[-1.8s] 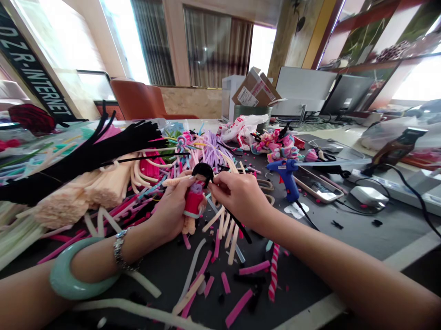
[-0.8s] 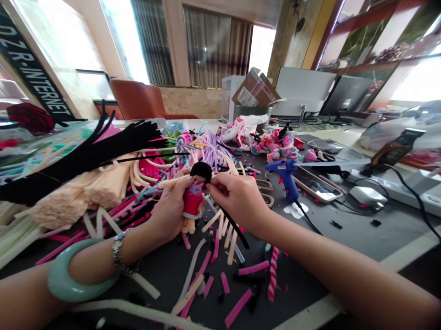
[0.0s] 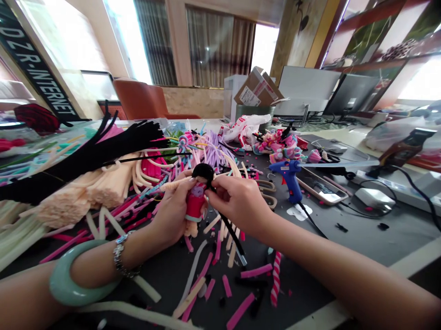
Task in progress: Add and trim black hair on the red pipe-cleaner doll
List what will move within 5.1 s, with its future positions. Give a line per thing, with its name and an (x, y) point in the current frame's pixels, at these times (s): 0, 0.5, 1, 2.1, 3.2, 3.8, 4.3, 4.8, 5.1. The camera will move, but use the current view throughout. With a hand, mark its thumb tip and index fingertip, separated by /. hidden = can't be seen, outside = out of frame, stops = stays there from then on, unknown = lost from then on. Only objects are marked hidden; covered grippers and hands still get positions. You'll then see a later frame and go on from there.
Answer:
left hand: (200, 180)/(200, 177) (198, 179)/(196, 175) (197, 181)/(195, 181) (206, 184)/(202, 201) (207, 188)/(203, 197) (207, 188)/(206, 193) (207, 187)/(206, 190) (207, 188)/(205, 194) (209, 188)/(206, 194)
right hand: (211, 193)/(220, 200) (214, 189)/(211, 196) (211, 189)/(212, 194) (203, 198)/(222, 201) (232, 171)/(231, 173) (220, 190)/(213, 178) (222, 186)/(216, 184) (224, 177)/(218, 179) (221, 179)/(218, 180)

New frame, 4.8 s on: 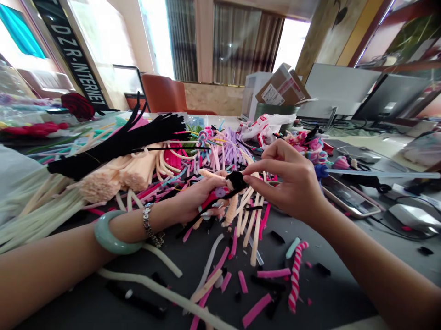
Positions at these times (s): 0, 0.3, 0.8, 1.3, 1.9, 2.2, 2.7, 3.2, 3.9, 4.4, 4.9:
right hand: (251, 173)/(244, 174) (247, 175)/(244, 176) (248, 174)/(244, 176) (249, 181)/(244, 178) (247, 182)/(242, 181) (249, 182)/(244, 183) (249, 182)/(247, 182) (247, 189)/(239, 171) (245, 195)/(240, 167) (254, 179)/(253, 182) (257, 173)/(254, 181)

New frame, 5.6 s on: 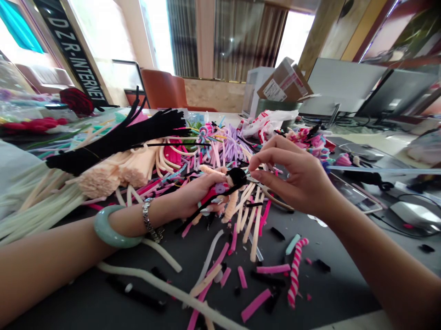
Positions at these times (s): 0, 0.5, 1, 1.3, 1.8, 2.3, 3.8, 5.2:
right hand: (255, 172)/(253, 174) (261, 164)/(260, 173) (256, 168)/(254, 171) (256, 173)/(256, 174) (262, 166)/(257, 179) (253, 178)/(264, 179) (247, 182)/(242, 177) (268, 160)/(267, 163)

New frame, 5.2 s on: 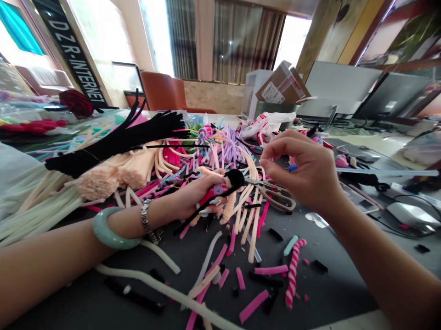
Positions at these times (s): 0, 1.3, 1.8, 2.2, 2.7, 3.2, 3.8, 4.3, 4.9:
right hand: (265, 162)/(264, 165) (263, 155)/(275, 160) (251, 167)/(256, 177) (243, 174)/(248, 182) (246, 176)/(249, 180) (244, 177)/(245, 183) (244, 177)/(251, 186) (253, 158)/(259, 171) (242, 169)/(255, 183)

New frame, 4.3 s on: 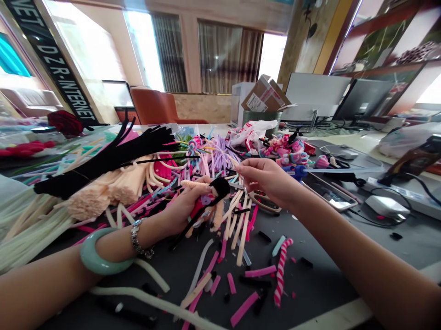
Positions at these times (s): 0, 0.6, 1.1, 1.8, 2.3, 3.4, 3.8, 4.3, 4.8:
left hand: (214, 187)/(212, 190) (211, 183)/(208, 190) (210, 184)/(207, 188) (210, 185)/(207, 185) (207, 185)/(202, 186) (208, 184)/(203, 185) (211, 184)/(206, 189) (206, 185)/(201, 188) (207, 185)/(200, 186)
right hand: (233, 168)/(241, 178) (226, 177)/(240, 190) (218, 190)/(223, 191) (217, 187)/(223, 190) (218, 192)/(219, 197) (218, 189)/(221, 189) (221, 188)/(222, 191) (259, 161)/(256, 169) (266, 149)/(265, 151)

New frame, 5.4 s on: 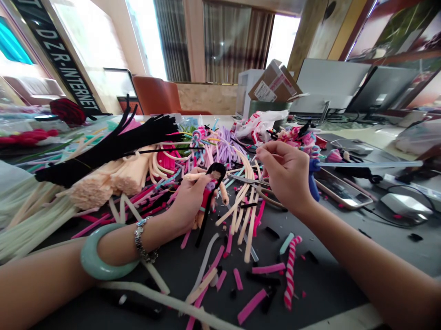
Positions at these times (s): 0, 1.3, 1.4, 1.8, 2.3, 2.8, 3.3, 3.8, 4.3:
right hand: (260, 151)/(258, 158) (246, 160)/(248, 165) (246, 162)/(247, 164) (251, 156)/(250, 165) (230, 187)/(237, 190) (224, 198)/(229, 201) (234, 176)/(234, 171) (272, 134)/(273, 152) (276, 198)/(287, 191)

